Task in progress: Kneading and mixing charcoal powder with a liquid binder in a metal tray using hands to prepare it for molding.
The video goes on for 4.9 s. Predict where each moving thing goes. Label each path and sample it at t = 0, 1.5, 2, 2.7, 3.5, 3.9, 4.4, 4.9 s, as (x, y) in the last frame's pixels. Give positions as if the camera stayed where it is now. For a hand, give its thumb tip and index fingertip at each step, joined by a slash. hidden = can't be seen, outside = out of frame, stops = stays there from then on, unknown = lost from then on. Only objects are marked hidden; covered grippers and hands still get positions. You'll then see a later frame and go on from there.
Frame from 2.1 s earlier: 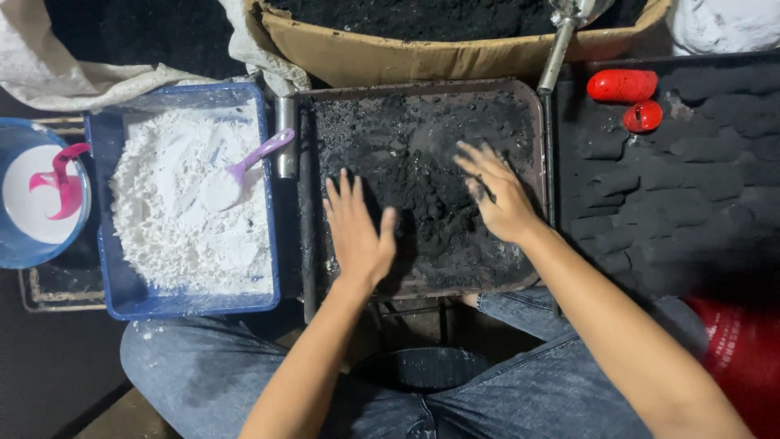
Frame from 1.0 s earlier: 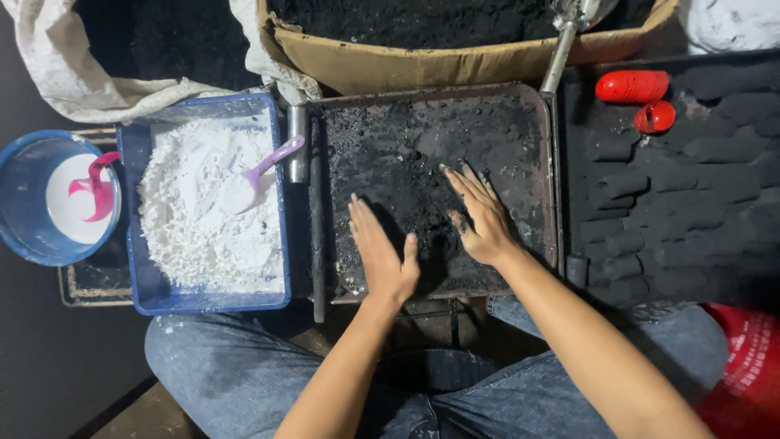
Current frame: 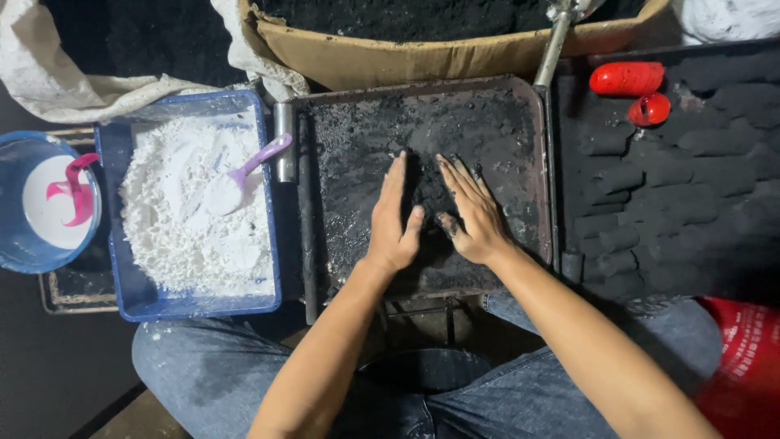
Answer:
damp black charcoal mixture: (428, 201) (428, 217) (423, 212) (425, 219) (422, 209) (408, 220) (398, 214) (394, 207)
left hand: (423, 210)/(404, 158) (398, 289)/(399, 186) (411, 265)/(408, 177) (404, 279)/(406, 196) (398, 237)/(397, 191) (402, 219)/(400, 202) (399, 202)/(371, 219) (375, 188)/(366, 218)
right hand: (437, 214)/(436, 165) (474, 272)/(450, 185) (437, 244)/(429, 186) (445, 272)/(434, 187) (454, 219)/(435, 193) (410, 256)/(409, 182) (399, 213)/(400, 186) (405, 202)/(415, 207)

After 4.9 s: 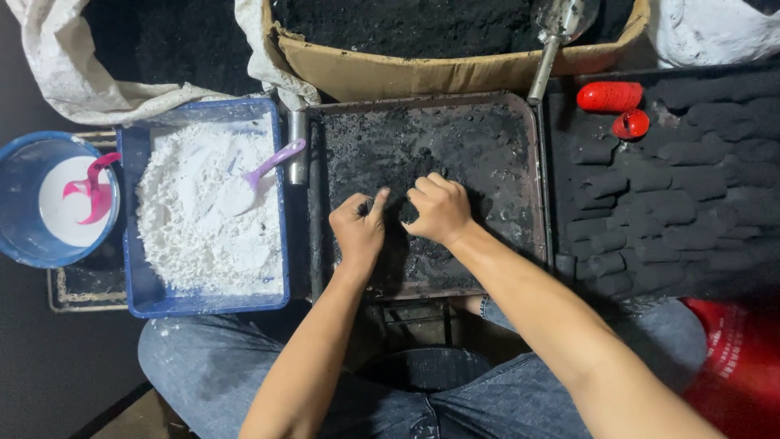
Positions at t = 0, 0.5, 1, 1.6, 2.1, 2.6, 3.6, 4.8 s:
damp black charcoal mixture: (400, 210) (413, 219) (439, 201) (433, 204) (430, 205) (424, 213) (411, 208) (431, 206)
left hand: (384, 191)/(374, 219) (393, 191)/(386, 192) (425, 195)/(426, 170) (433, 205)/(424, 176) (420, 187)/(413, 201) (412, 198)/(406, 184) (387, 192)/(399, 178) (419, 244)/(420, 188)
right hand: (410, 206)/(419, 210) (426, 252)/(413, 201) (453, 185)/(443, 181) (440, 194)/(430, 182) (439, 192)/(446, 200) (439, 213)/(434, 186) (421, 201)/(424, 203) (449, 232)/(432, 178)

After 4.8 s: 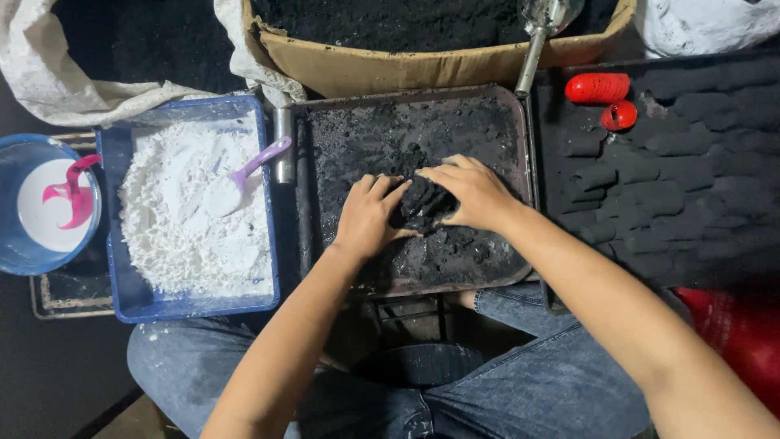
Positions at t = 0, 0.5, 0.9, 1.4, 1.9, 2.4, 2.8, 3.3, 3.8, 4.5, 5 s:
damp black charcoal mixture: (422, 200) (427, 199) (443, 218) (432, 205) (423, 205) (422, 203) (421, 203) (414, 205) (408, 199) (399, 196) (432, 191)
left hand: (411, 239)/(410, 182) (430, 248)/(411, 178) (426, 275)/(428, 175) (428, 244)/(426, 172) (392, 273)/(401, 186) (402, 252)/(402, 173) (404, 246)/(402, 177) (423, 226)/(397, 167) (399, 190)/(387, 159) (381, 179)/(391, 171) (422, 188)/(410, 161)
right hand: (441, 226)/(422, 172) (441, 189)/(434, 183) (465, 268)/(443, 177) (449, 229)/(433, 172) (493, 257)/(451, 182) (453, 233)/(432, 167) (456, 237)/(432, 173) (423, 250)/(414, 170) (400, 212)/(398, 168) (405, 200)/(406, 186) (438, 180)/(434, 166)

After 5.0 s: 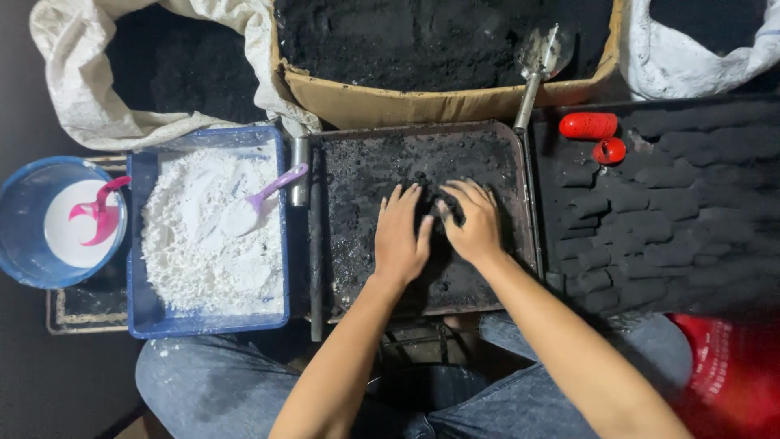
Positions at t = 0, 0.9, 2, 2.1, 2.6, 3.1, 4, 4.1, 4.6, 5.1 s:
damp black charcoal mixture: (435, 217) (431, 213) (423, 222) (422, 226) (421, 219) (426, 221) (423, 220) (421, 219) (408, 222) (398, 208)
left hand: (426, 214)/(415, 189) (425, 198)/(417, 212) (418, 223)/(412, 192) (417, 227)/(414, 199) (414, 217)/(408, 218) (399, 205)/(402, 205) (411, 215)/(404, 187) (414, 216)/(412, 188) (389, 212)/(389, 179) (376, 209)/(378, 178)
right hand: (440, 208)/(437, 194) (441, 191)/(450, 210) (424, 224)/(418, 201) (422, 222)/(421, 207) (424, 205)/(433, 218) (456, 190)/(452, 196) (430, 223)/(431, 190) (425, 223)/(424, 190) (404, 235)/(396, 200) (391, 203)/(398, 203)

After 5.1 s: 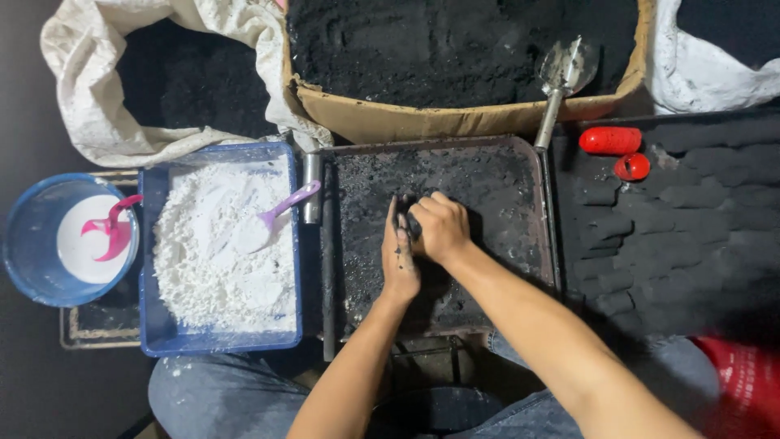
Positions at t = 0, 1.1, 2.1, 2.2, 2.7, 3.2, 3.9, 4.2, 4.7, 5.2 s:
damp black charcoal mixture: (413, 228) (419, 261) (409, 262) (407, 261) (412, 261) (428, 258) (433, 246) (431, 242) (429, 235) (436, 270)
left hand: (392, 232)/(394, 197) (392, 259)/(403, 228) (377, 248)/(393, 229) (376, 249)/(393, 231) (374, 240)/(401, 236) (426, 264)/(413, 230) (451, 255)/(424, 217) (439, 246)/(424, 226) (431, 224)/(417, 234) (424, 265)/(424, 243)
right hand: (406, 221)/(413, 221) (415, 282)/(410, 232) (405, 271)/(417, 263) (405, 270)/(421, 267) (410, 255)/(425, 247) (438, 251)/(426, 226) (431, 245)/(427, 220) (428, 235)/(432, 227) (428, 218)/(443, 228) (457, 272)/(448, 248)

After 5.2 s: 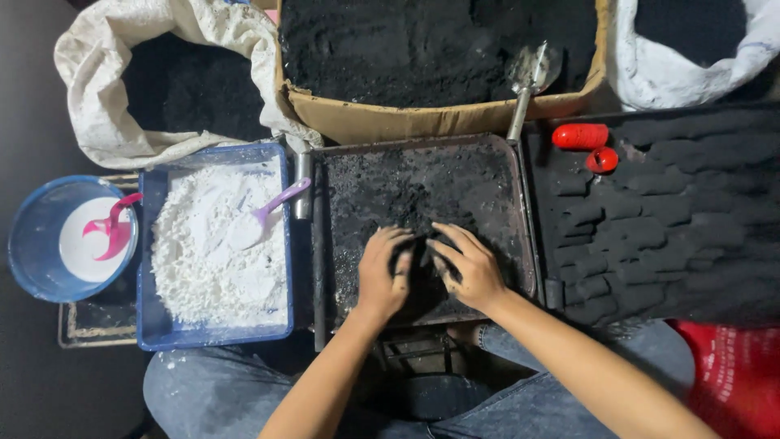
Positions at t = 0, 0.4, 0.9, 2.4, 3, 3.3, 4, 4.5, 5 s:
damp black charcoal mixture: (420, 254) (418, 235) (406, 238) (420, 245) (414, 252) (417, 247) (424, 244) (420, 248) (422, 252)
left hand: (409, 248)/(409, 229) (406, 223)/(394, 203) (381, 224)/(383, 206) (360, 201)/(393, 190) (347, 206)/(393, 189) (360, 199)/(416, 186) (395, 250)/(377, 219) (435, 293)/(377, 252) (417, 317)/(390, 238)
right hand: (441, 255)/(432, 234) (424, 234)/(426, 196) (423, 236)/(410, 214) (435, 288)/(424, 255) (424, 299)/(407, 254) (418, 280)/(407, 254) (463, 271)/(462, 227) (445, 292)/(445, 224) (453, 314)/(442, 232)

